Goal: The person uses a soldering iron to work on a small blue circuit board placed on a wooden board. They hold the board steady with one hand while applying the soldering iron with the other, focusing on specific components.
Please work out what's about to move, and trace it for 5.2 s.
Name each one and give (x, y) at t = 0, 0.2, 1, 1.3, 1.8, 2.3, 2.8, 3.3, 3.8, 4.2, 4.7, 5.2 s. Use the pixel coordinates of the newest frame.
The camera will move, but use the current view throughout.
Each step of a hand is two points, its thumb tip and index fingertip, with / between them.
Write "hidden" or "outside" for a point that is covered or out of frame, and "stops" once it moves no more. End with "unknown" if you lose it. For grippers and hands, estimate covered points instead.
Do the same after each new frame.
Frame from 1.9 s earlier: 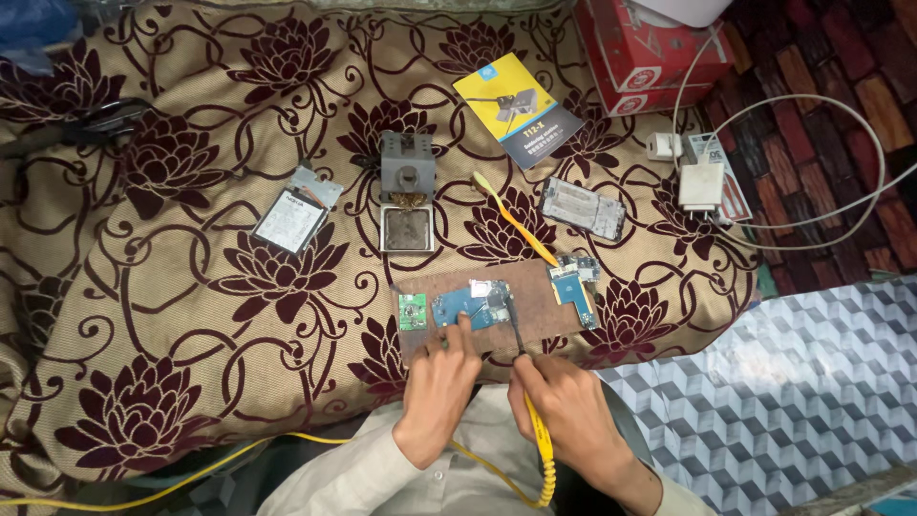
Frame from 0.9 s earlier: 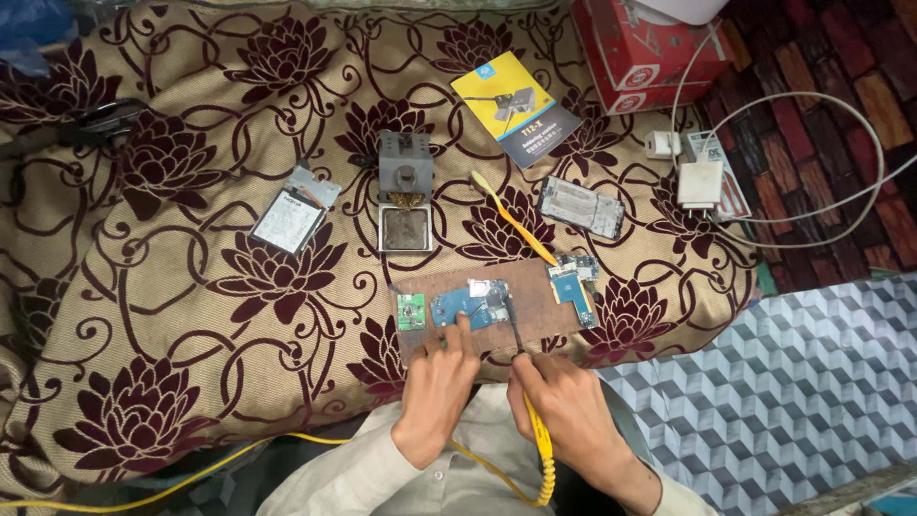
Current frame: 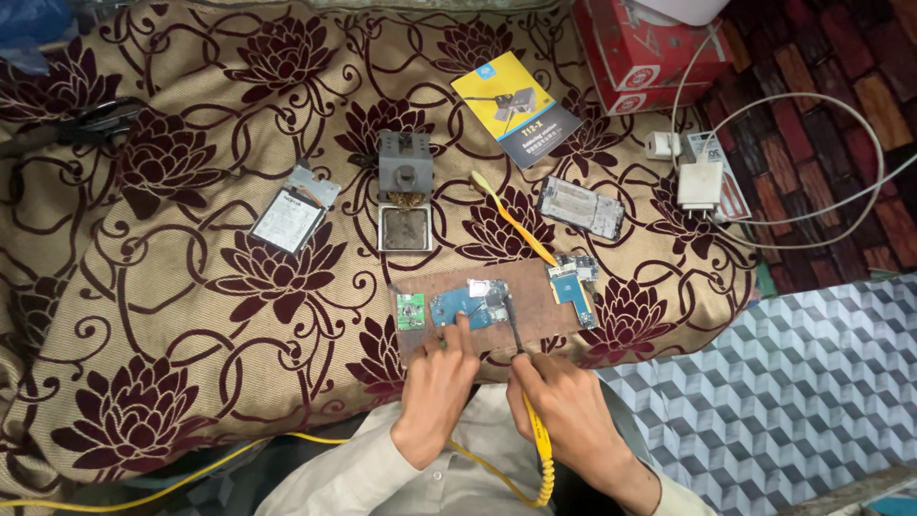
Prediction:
right hand: (522, 396)/(526, 379) (519, 393)/(525, 380) (522, 399)/(524, 375) (518, 388)/(521, 375) (522, 402)/(522, 378) (521, 402)/(522, 379) (517, 394)/(521, 378) (514, 386)/(520, 377) (517, 391)/(521, 377) (519, 397)/(522, 377) (523, 369)/(532, 369) (519, 369)/(531, 372)

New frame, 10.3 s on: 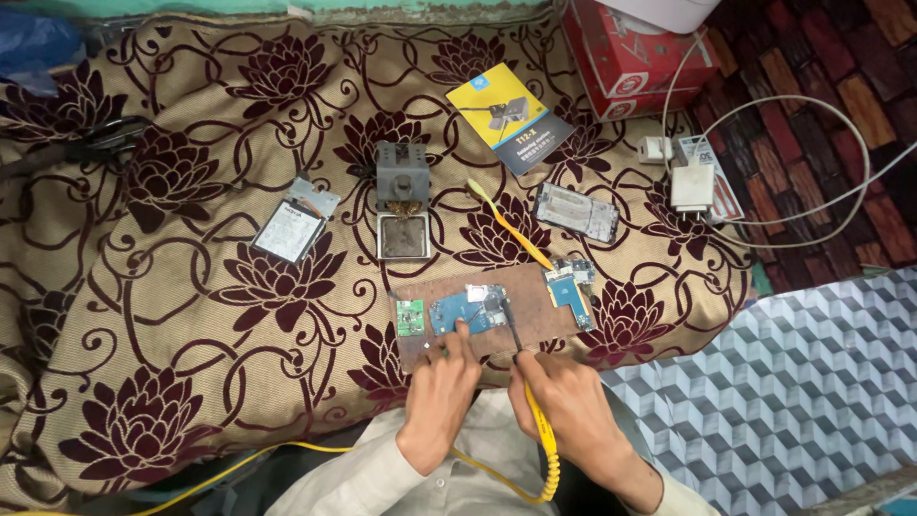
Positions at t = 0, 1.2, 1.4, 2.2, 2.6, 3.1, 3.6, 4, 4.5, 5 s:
right hand: (518, 374)/(532, 378) (518, 374)/(529, 378) (518, 375)/(529, 377) (518, 376)/(530, 378) (518, 375)/(530, 377) (517, 375)/(529, 375) (519, 374)/(529, 376) (517, 375)/(529, 377) (513, 381)/(526, 377) (532, 403)/(539, 392)

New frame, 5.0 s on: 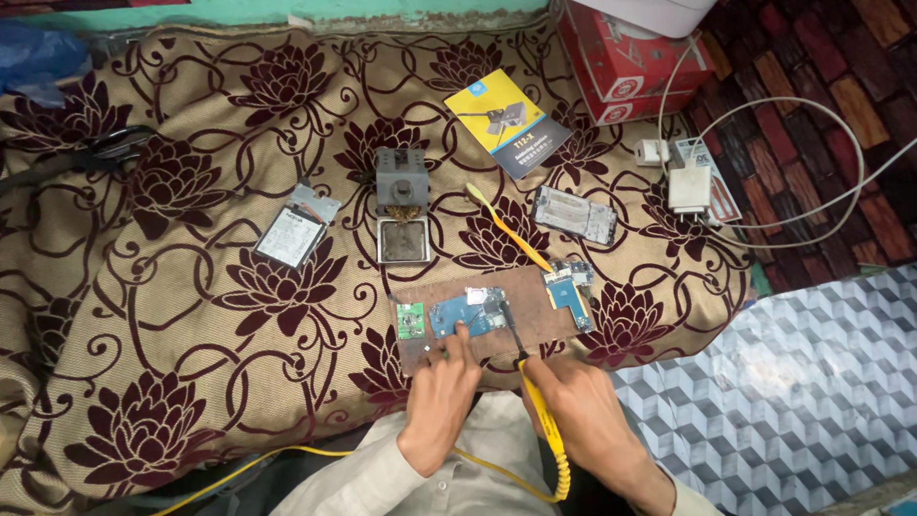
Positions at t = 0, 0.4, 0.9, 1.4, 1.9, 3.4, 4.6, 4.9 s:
yellow-handled soldering iron: (532, 386) (537, 384) (543, 383) (541, 381) (542, 375) (546, 376) stops
right hand: (533, 404)/(539, 393) (527, 385)/(541, 378) (531, 379)/(543, 377) (526, 376)/(545, 376) (529, 369)/(544, 366) (531, 370)/(547, 368) (534, 368)/(555, 367) (534, 367)/(556, 368)

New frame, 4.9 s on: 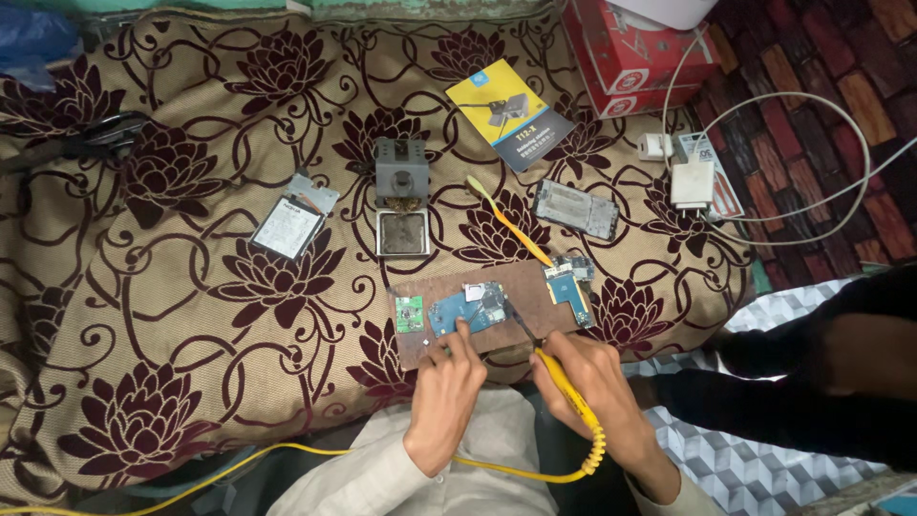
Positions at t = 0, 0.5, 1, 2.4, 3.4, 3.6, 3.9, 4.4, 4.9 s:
yellow-handled soldering iron: (552, 367) (552, 367) (552, 368) (562, 357) (555, 364) (556, 360) (571, 348) (563, 356) (563, 357)
right hand: (535, 361)/(556, 363) (532, 362)/(554, 362) (533, 364)/(551, 360) (544, 353)/(562, 350) (538, 369)/(550, 340) (538, 362)/(544, 346) (548, 354)/(551, 347) (546, 358)/(563, 356) (549, 362)/(558, 352)

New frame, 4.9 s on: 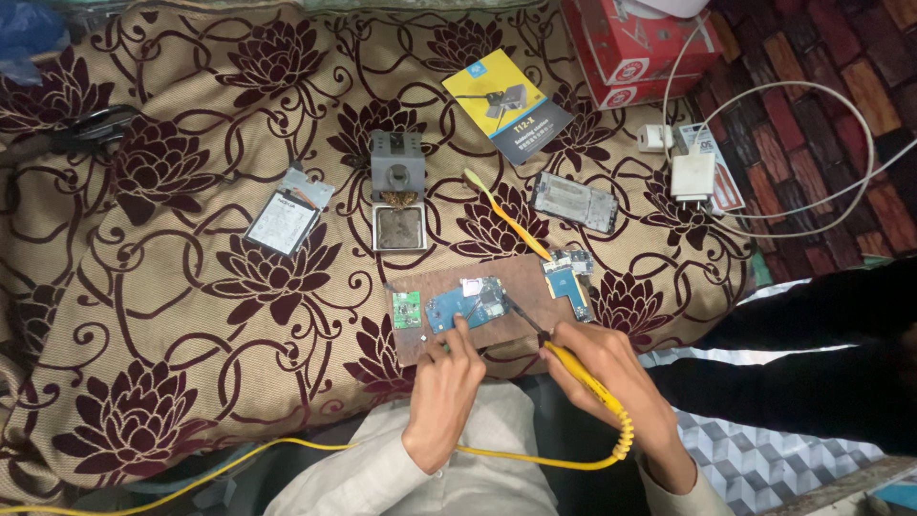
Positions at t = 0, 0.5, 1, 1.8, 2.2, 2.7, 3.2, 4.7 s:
right hand: (548, 359)/(556, 348) (547, 364)/(558, 334) (538, 354)/(547, 335) (541, 356)/(553, 327) (539, 353)/(548, 328) (537, 353)/(547, 334) (541, 352)/(551, 324) (546, 346)/(557, 339)

